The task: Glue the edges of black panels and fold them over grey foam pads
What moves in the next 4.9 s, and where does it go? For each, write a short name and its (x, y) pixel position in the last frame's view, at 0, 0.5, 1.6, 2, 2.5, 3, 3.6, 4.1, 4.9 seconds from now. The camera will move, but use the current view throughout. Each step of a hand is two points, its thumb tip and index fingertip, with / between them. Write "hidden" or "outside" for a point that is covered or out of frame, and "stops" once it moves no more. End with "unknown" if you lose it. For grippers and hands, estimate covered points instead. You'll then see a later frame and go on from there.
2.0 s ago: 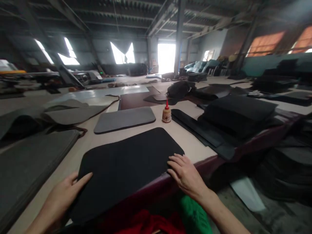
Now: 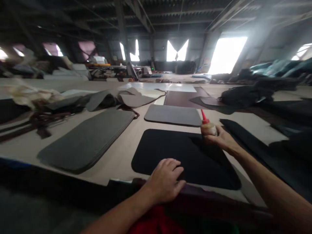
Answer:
glue bottle with red nozzle: (208, 129) (172, 146) (152, 146) (155, 129) (164, 125) (206, 129) (234, 140) (270, 178) (235, 144)
left hand: (184, 184)/(184, 172) (188, 189)/(183, 172) (188, 189)/(183, 175) (188, 189)/(182, 175) (188, 189)/(183, 174) (184, 186)/(184, 174) (183, 184)/(183, 173) stops
right hand: (204, 137)/(206, 131) (172, 153)/(175, 141) (153, 149)/(153, 142) (152, 133)/(155, 127) (162, 127)/(165, 122) (205, 129)/(208, 126) (235, 139)/(238, 136) (268, 177)/(277, 176) (233, 144)/(240, 141)

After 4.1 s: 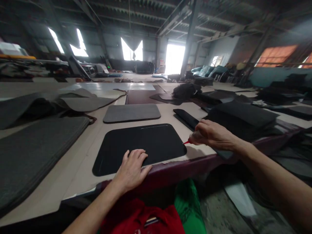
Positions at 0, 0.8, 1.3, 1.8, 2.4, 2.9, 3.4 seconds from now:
glue bottle with red nozzle: (196, 138) (181, 124) (199, 145) (180, 150) (125, 156) (118, 141) (120, 128)
left hand: (149, 165)/(148, 157) (149, 165)/(148, 157) (150, 165)/(148, 157) (136, 157)/(139, 156) (88, 171)/(98, 165) (85, 172)/(95, 161) (85, 172)/(95, 164)
right hand: (195, 138)/(199, 135) (180, 124)/(183, 121) (197, 147)/(202, 142) (183, 152)/(183, 146) (129, 159)/(126, 151) (119, 144)/(119, 136) (119, 129)/(121, 124)

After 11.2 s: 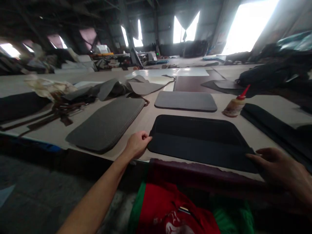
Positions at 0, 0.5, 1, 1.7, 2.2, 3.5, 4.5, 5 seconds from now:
glue bottle with red nozzle: (235, 106) (235, 106) (235, 106) (235, 106) (235, 106) (235, 106) (235, 106) (227, 110)
long black strip: (200, 152) (194, 150) stops
left hand: (151, 138)/(147, 142) (151, 138)/(148, 131) (175, 150)/(176, 145) (176, 150)/(175, 146) (176, 150)/(175, 145) (175, 177)/(165, 146) (152, 158)/(159, 142) unknown
right hand: (248, 151)/(257, 155) (247, 152)/(255, 154) (254, 158)/(243, 154) (255, 171)/(236, 168) (206, 165)/(206, 145) (234, 177)/(228, 166) (256, 131)/(258, 124) unknown

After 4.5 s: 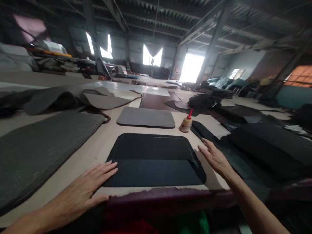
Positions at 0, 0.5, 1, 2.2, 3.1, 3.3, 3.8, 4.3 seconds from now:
glue bottle with red nozzle: (186, 124) (181, 128) (173, 134) (121, 163) (111, 162) (122, 160) (171, 158) hidden

